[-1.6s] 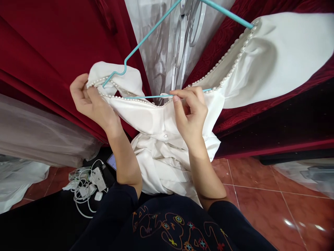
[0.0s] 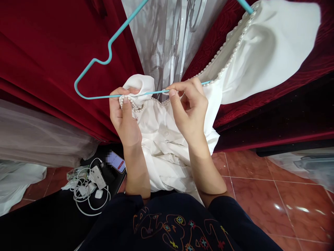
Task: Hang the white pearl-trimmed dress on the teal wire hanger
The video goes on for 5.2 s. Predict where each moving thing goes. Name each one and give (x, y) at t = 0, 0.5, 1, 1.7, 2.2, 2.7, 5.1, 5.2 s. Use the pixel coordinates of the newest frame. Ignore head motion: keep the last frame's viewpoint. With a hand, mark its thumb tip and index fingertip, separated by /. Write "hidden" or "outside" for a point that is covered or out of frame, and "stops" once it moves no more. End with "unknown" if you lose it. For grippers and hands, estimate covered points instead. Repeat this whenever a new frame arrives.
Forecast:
white pearl-trimmed dress: (164, 137) (165, 136) (166, 136) (164, 137) (169, 146) (169, 151) (173, 135) (171, 134)
teal wire hanger: (170, 35) (169, 32) (172, 27) (165, 32) (175, 28) (188, 26) (181, 22) (180, 23)
left hand: (127, 98)/(130, 96) (127, 97)/(128, 95) (123, 90)/(125, 91) (115, 90)/(120, 90) (120, 91)/(125, 91) (125, 97)/(130, 94) (116, 35)/(88, 20) (114, 39)/(84, 22)

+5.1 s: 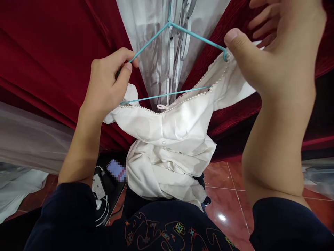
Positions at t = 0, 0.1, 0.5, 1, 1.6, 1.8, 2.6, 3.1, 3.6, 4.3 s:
white pearl-trimmed dress: (167, 141) (166, 141) (163, 141) (163, 142) (163, 143) (165, 143) (168, 150) (166, 157) (162, 157) (163, 154)
teal wire hanger: (171, 59) (171, 60) (171, 61) (172, 61) (172, 60) (172, 60) (171, 59) (176, 59) (177, 60) (180, 61)
left hand: (125, 68)/(107, 59) (123, 70)/(104, 60) (116, 94)/(109, 84) unknown
right hand: (230, 43)/(246, 10) (227, 47)/(233, 25) (174, 104)/(166, 98) (177, 101)/(166, 99) (203, 92)/(204, 73) (233, 83)/(228, 61) (236, 97)/(252, 94) (203, 109)/(205, 90) (186, 100)/(185, 99) (183, 102)/(187, 104)

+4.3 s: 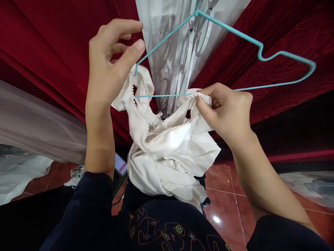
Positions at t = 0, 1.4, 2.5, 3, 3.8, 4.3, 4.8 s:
white pearl-trimmed dress: (170, 150) (168, 141) (168, 141) (169, 139) (172, 150) (169, 151) (169, 148)
teal wire hanger: (198, 53) (190, 51) (187, 53) (189, 51) (187, 50) (188, 52) (191, 56)
left hand: (138, 49)/(143, 34) (140, 69)/(151, 49) (136, 110)/(145, 110) (141, 95)/(150, 94) (143, 92)/(151, 92) (143, 120)/(150, 121) (92, 72)/(103, 59)
right hand: (197, 98)/(199, 100) (247, 58)/(248, 44) (190, 94)/(187, 94) (228, 82)/(247, 56) (220, 106)/(220, 97) (211, 93)/(205, 91) (215, 95)/(210, 95)

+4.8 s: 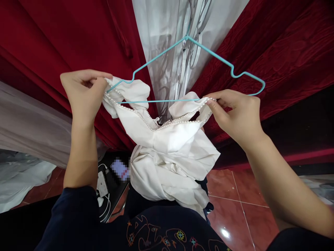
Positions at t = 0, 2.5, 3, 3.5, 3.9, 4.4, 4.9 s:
white pearl-trimmed dress: (170, 150) (173, 140) (172, 140) (167, 141) stops
left hand: (102, 84)/(111, 74) (134, 80)/(147, 80) (133, 82)/(146, 81) (139, 79)/(149, 78) (129, 94)/(123, 85) (119, 77)/(126, 73) (112, 84)/(119, 75)

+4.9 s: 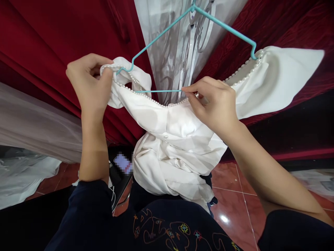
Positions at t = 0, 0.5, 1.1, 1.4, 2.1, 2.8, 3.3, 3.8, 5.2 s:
white pearl-trimmed dress: (171, 138) (171, 139) (173, 140) (175, 142) (180, 152) (177, 158) (173, 156) (170, 152) (176, 146)
teal wire hanger: (190, 50) (191, 50) (186, 48) (189, 48) (195, 53) (212, 48) (204, 55) (202, 57) (195, 55)
left hand: (107, 75)/(115, 64) (129, 104)/(133, 101) (130, 98)/(140, 92) (133, 100)/(142, 96) (138, 103)/(144, 104) (147, 114)/(155, 110) (113, 119)/(105, 112) (109, 71)/(112, 48) (146, 97)/(147, 100)
right hand: (190, 93)/(183, 95) (190, 93)/(181, 94) (240, 69)/(254, 50) (243, 74)/(253, 53) unknown

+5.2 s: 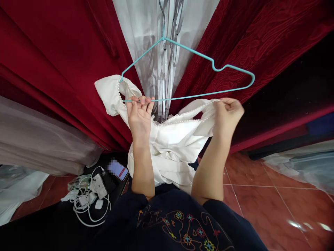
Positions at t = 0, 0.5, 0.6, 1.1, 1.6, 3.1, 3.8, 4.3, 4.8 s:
white pearl-trimmed dress: (166, 143) (167, 136) (166, 136) (164, 137) (161, 138) (162, 139) (165, 137) (167, 144) (163, 140)
teal wire hanger: (168, 70) (166, 69) (165, 69) (164, 69) (166, 69) (168, 68) (160, 69) (164, 68) (177, 64)
left hand: (136, 101)/(137, 103) (136, 100)/(136, 104) (136, 99)/(135, 104) (133, 98)/(136, 104) (136, 101)/(138, 105) (139, 106)/(138, 99) (132, 105)/(134, 102) (136, 104)/(138, 102) (137, 109)/(140, 105)
right hand: (217, 101)/(222, 100) (250, 75)/(252, 75) (253, 79)/(254, 79) (216, 71)/(226, 63) (185, 103)/(178, 93) (191, 93)/(180, 100) (207, 74)/(211, 71) (201, 91)/(199, 90) (197, 87)/(191, 88)

